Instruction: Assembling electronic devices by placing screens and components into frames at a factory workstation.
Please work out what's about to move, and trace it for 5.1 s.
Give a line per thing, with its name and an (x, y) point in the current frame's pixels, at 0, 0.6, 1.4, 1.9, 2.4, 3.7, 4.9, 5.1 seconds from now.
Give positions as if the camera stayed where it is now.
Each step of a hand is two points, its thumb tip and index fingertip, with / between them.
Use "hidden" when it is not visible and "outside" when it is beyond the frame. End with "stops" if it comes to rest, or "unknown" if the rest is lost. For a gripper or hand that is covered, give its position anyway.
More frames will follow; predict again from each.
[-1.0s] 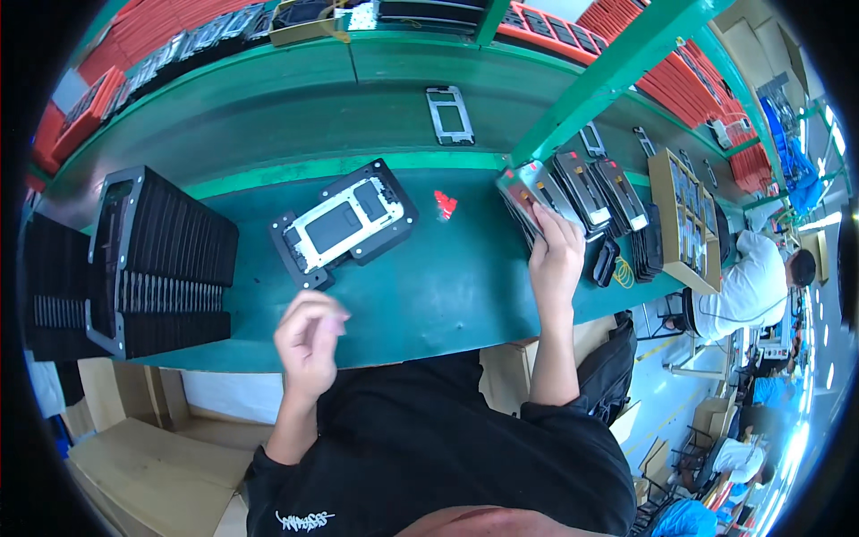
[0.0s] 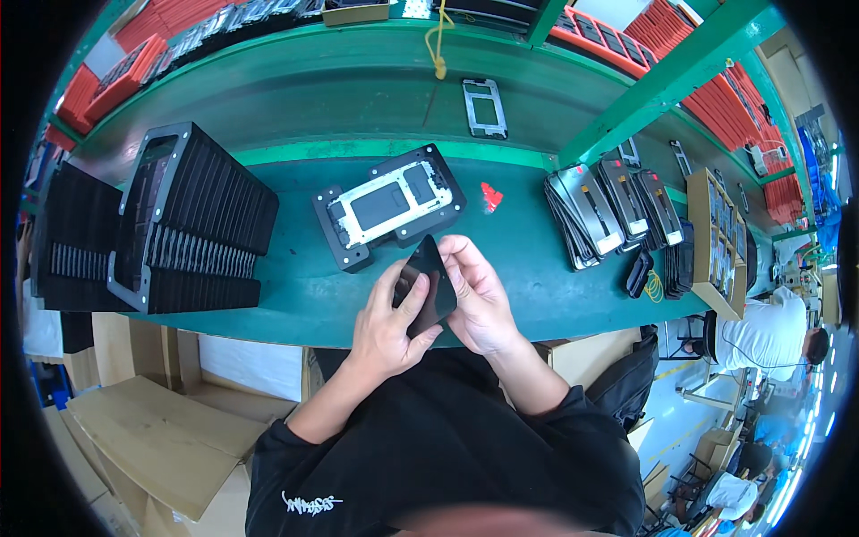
phone screen with silver back: (425, 285) (362, 254) (380, 187) (406, 188) (399, 189) (384, 212) (138, 218) (142, 210)
black plastic fixture tray: (389, 211) (389, 211) (389, 211) (427, 202) (415, 200) (381, 219) (139, 220) (146, 215)
thin tool on yellow elastic cord: (440, 67) (440, 67) (440, 67) (440, 67) (440, 67) (399, 272) (519, 130) (485, 98)
left hand: (441, 329)/(430, 274) (311, 266)/(380, 229) (376, 222)/(350, 159) (403, 217)/(382, 153) (393, 229)/(371, 165) (356, 247)/(356, 202) (160, 277)/(108, 240) (156, 277)/(111, 243)
right hand: (447, 262)/(437, 254) (480, 194)/(485, 186) (448, 133)/(434, 131) (434, 175)/(425, 151) (424, 191)/(428, 145) (385, 296)/(419, 285) (496, 143)/(484, 170) (470, 109)/(450, 120)

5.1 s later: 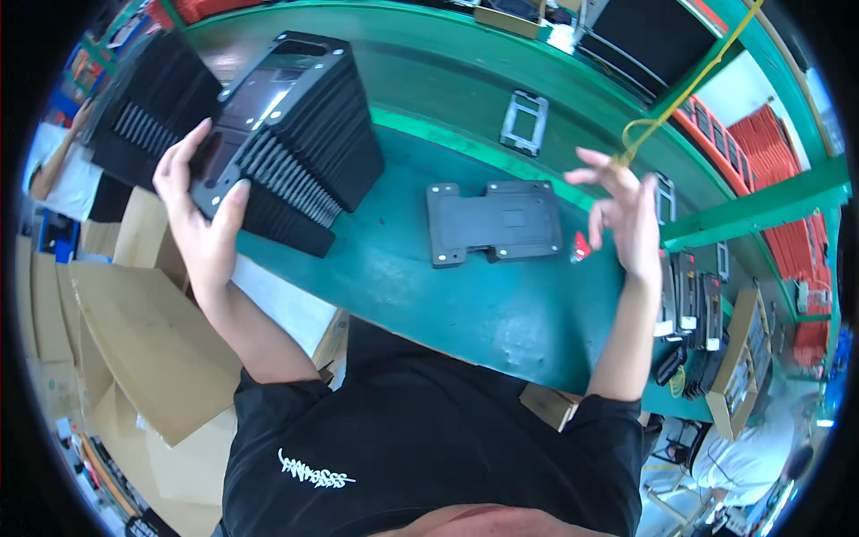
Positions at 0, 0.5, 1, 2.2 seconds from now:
silver phone mid-frame: (525, 122) (523, 127) (491, 222) (508, 221)
phone screen with silver back: (659, 296) (659, 296) (659, 296) (490, 284)
thin tool on yellow elastic cord: (620, 164) (599, 73) stops
left hand: (244, 186)/(205, 128) (259, 183)/(205, 124) (250, 180)/(192, 126) (506, 348)/(518, 280)
right hand: (613, 172)/(587, 170) (531, 112)/(534, 110) (515, 223)/(529, 224) (516, 340)/(522, 321)

